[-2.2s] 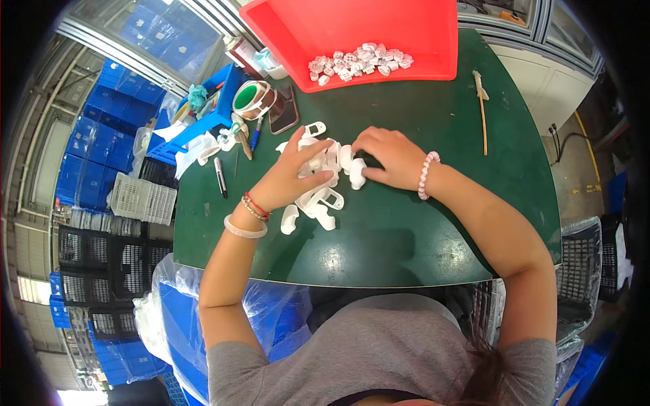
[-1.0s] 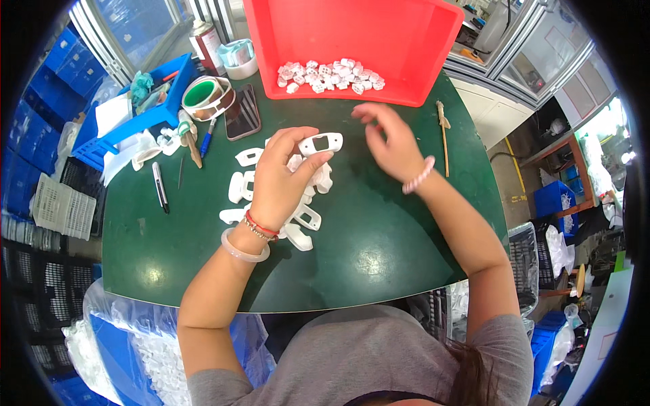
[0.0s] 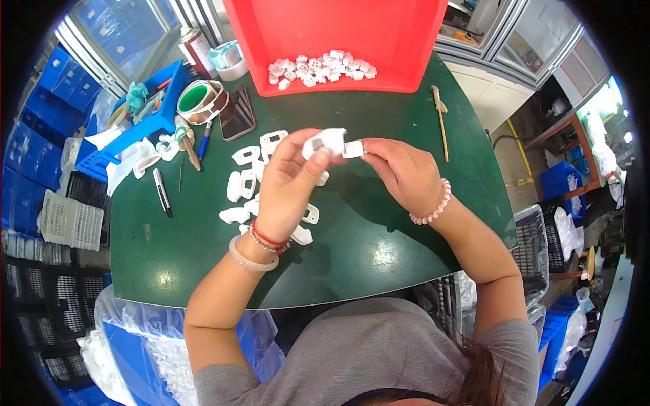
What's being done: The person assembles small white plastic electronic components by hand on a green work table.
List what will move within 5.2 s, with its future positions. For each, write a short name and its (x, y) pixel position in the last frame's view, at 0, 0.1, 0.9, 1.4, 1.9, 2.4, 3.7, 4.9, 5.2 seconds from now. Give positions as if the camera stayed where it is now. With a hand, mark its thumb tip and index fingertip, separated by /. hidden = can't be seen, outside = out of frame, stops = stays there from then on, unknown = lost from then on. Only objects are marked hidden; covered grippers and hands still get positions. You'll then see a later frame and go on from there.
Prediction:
white oval plastic housing: (324, 143) (340, 152) (344, 160) (313, 139) (355, 169) (348, 164) (344, 156) stops
small white plastic button insert: (353, 149) (360, 152) (360, 151) (360, 151) (356, 172) (347, 166) (346, 162) (348, 162) (346, 166)
left hand: (323, 150)/(323, 132) (338, 162)/(338, 139) (347, 178)/(342, 147) (322, 157)/(306, 131) (351, 186)/(347, 156) (351, 181)/(347, 154) (330, 163)/(330, 147) (336, 164)/(330, 146) (329, 170)/(318, 148)
right hand: (365, 157)/(370, 146) (367, 162)/(372, 150) (369, 165)/(366, 146) (380, 146)/(365, 143) (375, 148)/(362, 168) (372, 160)/(357, 163) (369, 157)/(354, 154) (373, 155)/(354, 156) (365, 163)/(350, 162)

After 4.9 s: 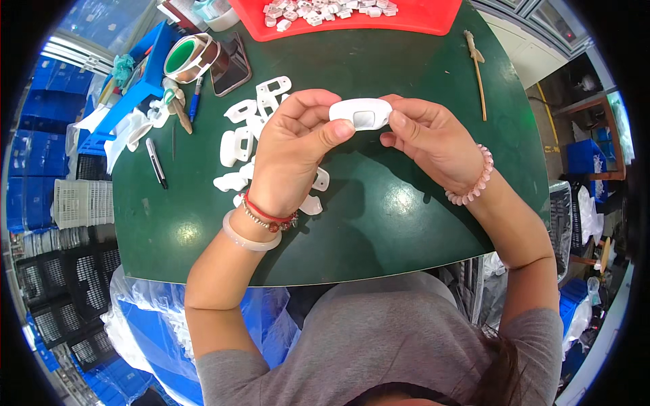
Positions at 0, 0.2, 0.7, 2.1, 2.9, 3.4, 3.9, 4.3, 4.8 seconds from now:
white oval plastic housing: (361, 113) (367, 110) (383, 115) (380, 122) (368, 126) (370, 129) (427, 117) (431, 110) (431, 110)
small white plastic button insert: (364, 119) (369, 119) (382, 125) (381, 135) (375, 137) (378, 140) (428, 121) (433, 110) (433, 110)
white oval plastic housing: hidden hidden hidden hidden hidden (262, 92) (275, 90) (282, 92) (288, 77)
left hand: (346, 122)/(338, 98) (337, 130)/(323, 101) (345, 131)/(349, 115) (361, 136)/(362, 118) (364, 133)/(364, 122) (362, 134)/(365, 128) (275, 98)/(263, 84) (280, 101)/(272, 92) (275, 88)/(276, 73)
right hand: (397, 112)/(371, 111) (386, 122)/(365, 118) (388, 119)/(369, 121) (397, 102)/(380, 110) (396, 110)/(375, 116) (400, 107)/(380, 123) (418, 79)/(425, 87) (399, 21)/(405, 14) (396, 25)/(399, 22)

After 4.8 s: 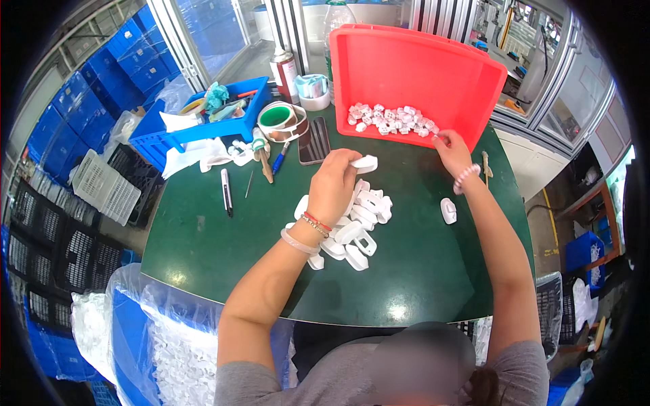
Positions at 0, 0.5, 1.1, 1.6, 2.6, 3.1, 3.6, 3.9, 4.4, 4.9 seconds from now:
white oval plastic housing: (364, 164) (405, 189) (405, 203) (404, 205) (410, 216) (411, 216) (415, 212) (413, 215) (413, 218) (428, 199)
small white plastic button insert: (435, 131) (428, 208) (424, 209) (425, 210) (409, 218) (408, 217) (415, 216) (413, 219) (412, 221) (426, 204)
left hand: (351, 169)/(355, 159) (397, 201)/(406, 184) (400, 216)/(404, 185) (400, 220)/(404, 193) (406, 229)/(410, 204) (404, 227)/(409, 203) (403, 208)/(409, 205) (400, 208)/(407, 208) (400, 209)/(408, 210) (398, 195)/(401, 198)
right hand: (432, 141)/(434, 138) (444, 196)/(420, 201) (437, 209)/(419, 206) (442, 201)/(431, 207) (433, 216)/(418, 215) (435, 217)/(417, 214) (435, 214)/(421, 211) (433, 216)/(418, 213) (430, 219)/(414, 219) (450, 197)/(438, 197)

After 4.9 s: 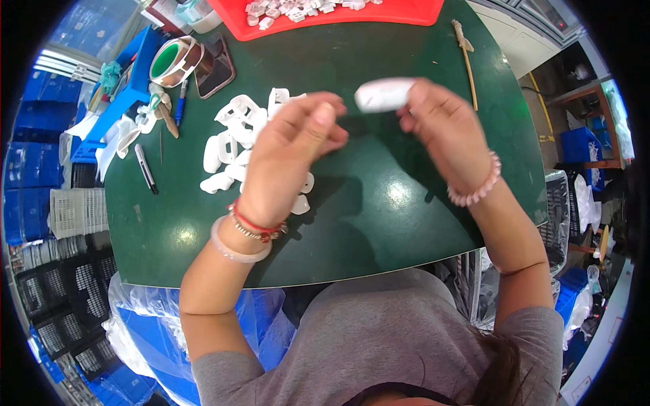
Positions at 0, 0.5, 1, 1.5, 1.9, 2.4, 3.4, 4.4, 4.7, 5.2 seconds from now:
white oval plastic housing: (386, 94) (433, 100) stops
small white plastic button insert: (384, 103) (435, 98) stops
white oval plastic housing: hidden hidden hidden hidden (352, 106) (334, 95) (356, 120) (353, 116) (355, 119) (354, 124)
small white plastic button insert: hidden hidden outside (359, 58) (375, 123) (380, 120) (359, 122) (359, 122) (359, 126) (360, 133)
left hand: (324, 103)/(338, 104) (321, 132)/(307, 95) (319, 124)/(310, 106) (307, 116)/(286, 99) (332, 123)/(337, 91) (331, 124)/(328, 83) (349, 144)/(353, 106) (331, 118)/(345, 111) (333, 121)/(343, 115) (332, 120)/(348, 120)
right hand: (420, 90)/(400, 91) (434, 71)/(434, 70) (367, 7)/outside (361, 47)/(363, 52) (389, 103)/(382, 124) (398, 104)/(389, 128) (392, 118)/(372, 122) (385, 119)/(364, 117) (383, 125)/(359, 121) (386, 132)/(363, 132)

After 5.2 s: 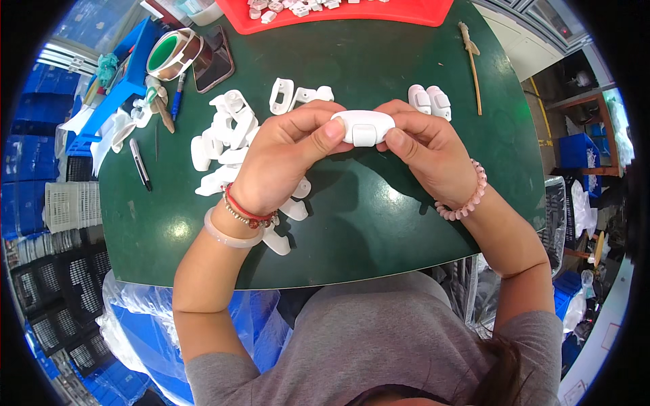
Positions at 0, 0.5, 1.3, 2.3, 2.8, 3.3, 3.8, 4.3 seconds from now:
white oval plastic housing: (363, 126) (362, 123) (467, 95) (450, 98) stops
small white plastic button insert: (365, 134) (363, 121) (465, 92) hidden hidden (452, 96) stops
white oval plastic housing: (281, 95) (281, 95) (281, 95) (297, 80) (331, 99) (353, 120) (353, 121) (353, 115)
small white plastic button insert: hidden hidden hidden outside (377, 74) (357, 122) (350, 125) (352, 121)
left hand: (337, 120)/(352, 119) (334, 115)/(353, 123) (293, 97)/(274, 79) (311, 97)/(300, 60) (342, 121)/(332, 80) (355, 142)/(355, 104) (348, 137)/(354, 101) (332, 111)/(346, 106)
right hand: (392, 134)/(368, 133) (395, 117)/(371, 126) (468, 67)/(462, 75) outside (392, 91)/(378, 60) (393, 114)/(367, 104) (389, 115)/(374, 107) (390, 119)/(375, 104)

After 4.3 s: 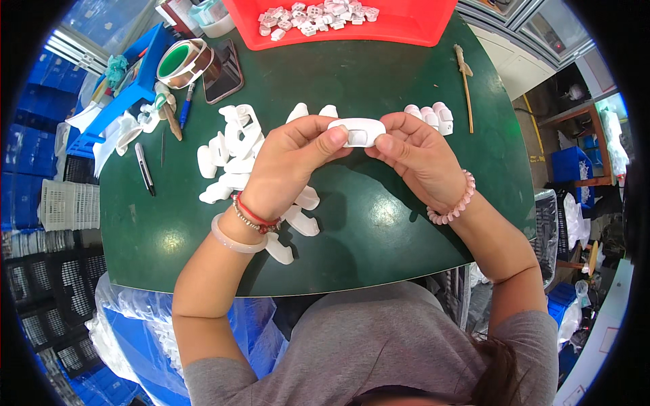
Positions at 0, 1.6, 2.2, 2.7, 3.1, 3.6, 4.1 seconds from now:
white oval plastic housing: (356, 132) (362, 138) (401, 136) (393, 126) stops
small white plastic button insert: (356, 137) (363, 141) (403, 135) (396, 127) (396, 127) hidden hidden
white oval plastic housing: (298, 112) (298, 112) (304, 116) (313, 99) (317, 99) (342, 117) (351, 126)
small white plastic button insert: hidden hidden hidden hidden (365, 24) (391, 119) (379, 121)
left hand: (337, 128)/(349, 124) (337, 125)/(353, 135) (305, 127)/(305, 100) (315, 112)/(312, 87) (323, 112)/(318, 89) (342, 136)/(340, 100) (351, 145)/(347, 111)
right hand: (389, 137)/(375, 123) (386, 134)/(363, 134) (408, 115)/(410, 113) (374, 23)/(379, 10) (377, 20)/(371, 20) (404, 96)/(388, 124) (394, 117)/(369, 124)

